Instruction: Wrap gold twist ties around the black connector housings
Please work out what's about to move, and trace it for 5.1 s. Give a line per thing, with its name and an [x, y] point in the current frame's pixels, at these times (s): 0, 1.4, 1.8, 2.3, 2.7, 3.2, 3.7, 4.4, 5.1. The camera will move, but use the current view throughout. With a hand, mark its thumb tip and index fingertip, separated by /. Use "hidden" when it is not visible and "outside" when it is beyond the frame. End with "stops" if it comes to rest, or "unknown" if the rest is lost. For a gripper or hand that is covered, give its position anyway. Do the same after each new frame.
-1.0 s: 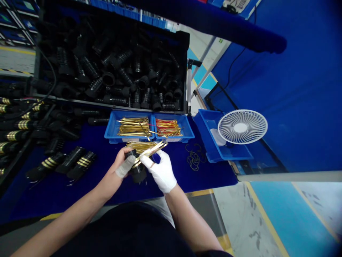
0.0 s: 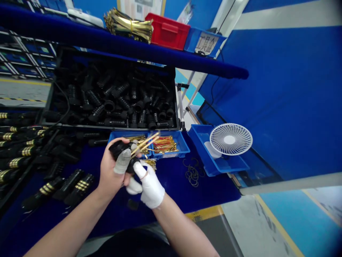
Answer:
black housing with gold ties: [122, 153] [145, 169] [152, 176] [153, 171] [155, 183] [146, 180] [146, 174] [152, 179] [145, 177]
black rubber ring: hidden hidden [162, 170] [162, 170] [162, 170] [160, 173] [156, 179] [153, 177] hidden
left hand: [130, 150]/[126, 142] [142, 156]/[148, 155] [155, 169]/[157, 165] [161, 177]/[157, 160] [155, 179]/[157, 167] [148, 173]/[152, 174] [154, 181]/[149, 161] [153, 183]/[152, 163] [152, 177]/[149, 166]
right hand: [134, 163]/[127, 171] [199, 162]/[198, 158] [180, 168]/[178, 165] [166, 180]/[163, 175] [151, 190]/[151, 174] [165, 171]/[162, 165] [162, 180]/[158, 177] [150, 187]/[150, 172] [180, 167]/[176, 162]

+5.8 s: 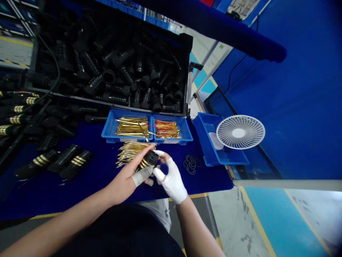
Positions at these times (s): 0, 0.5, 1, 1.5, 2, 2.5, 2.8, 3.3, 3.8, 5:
black housing with gold ties: [148, 163] [136, 174] [100, 167] [89, 166] stops
black ribbed connector housing: hidden hidden hidden hidden hidden [63, 142] [94, 172] [103, 170] [112, 169] [112, 163]
gold tie with white wire: hidden hidden hidden hidden hidden hidden hidden [152, 145] [162, 144] [128, 162]
left hand: [152, 167]/[153, 147] [138, 160]/[150, 162] [105, 169]/[103, 157] [84, 164]/[80, 144] [46, 128]/[34, 118] [50, 148]/[65, 132] [92, 156]/[106, 157] [105, 156]/[111, 160] [111, 155]/[122, 157] [124, 165]/[122, 158]
right hand: [152, 169]/[154, 155] [137, 175]/[137, 163] [152, 140]/[147, 135] [117, 122]/[119, 120] [122, 121]/[119, 115] [130, 162]/[125, 159] [129, 163]/[123, 160] [159, 139]/[162, 142] [137, 157]/[140, 157] [126, 164]/[129, 168]

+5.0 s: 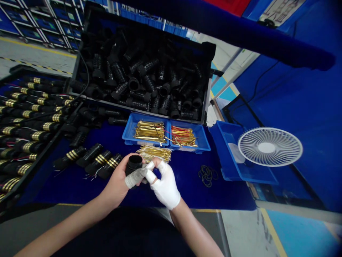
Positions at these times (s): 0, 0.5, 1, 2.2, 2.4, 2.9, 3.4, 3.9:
black ribbed connector housing: [134, 166] [139, 175] [155, 183] [142, 180] [143, 179] [134, 178] [122, 177] [120, 173]
gold tie with white wire: [148, 167] [156, 172] [168, 187] [122, 206] [122, 207] [107, 181] [104, 170] [98, 170]
left hand: [146, 170]/[143, 162] [141, 159]/[151, 164] [150, 171]/[159, 168] [147, 176]/[147, 179] [144, 173]/[144, 180] [133, 161]/[135, 164] [124, 157]/[134, 159] [120, 156]/[127, 159]
right hand: [146, 168]/[149, 172] [168, 173]/[171, 153] [160, 177]/[164, 184] [182, 177]/[166, 189] [163, 178]/[149, 185] [178, 186]/[168, 181] [162, 158]/[157, 151] [182, 149]/[182, 140]

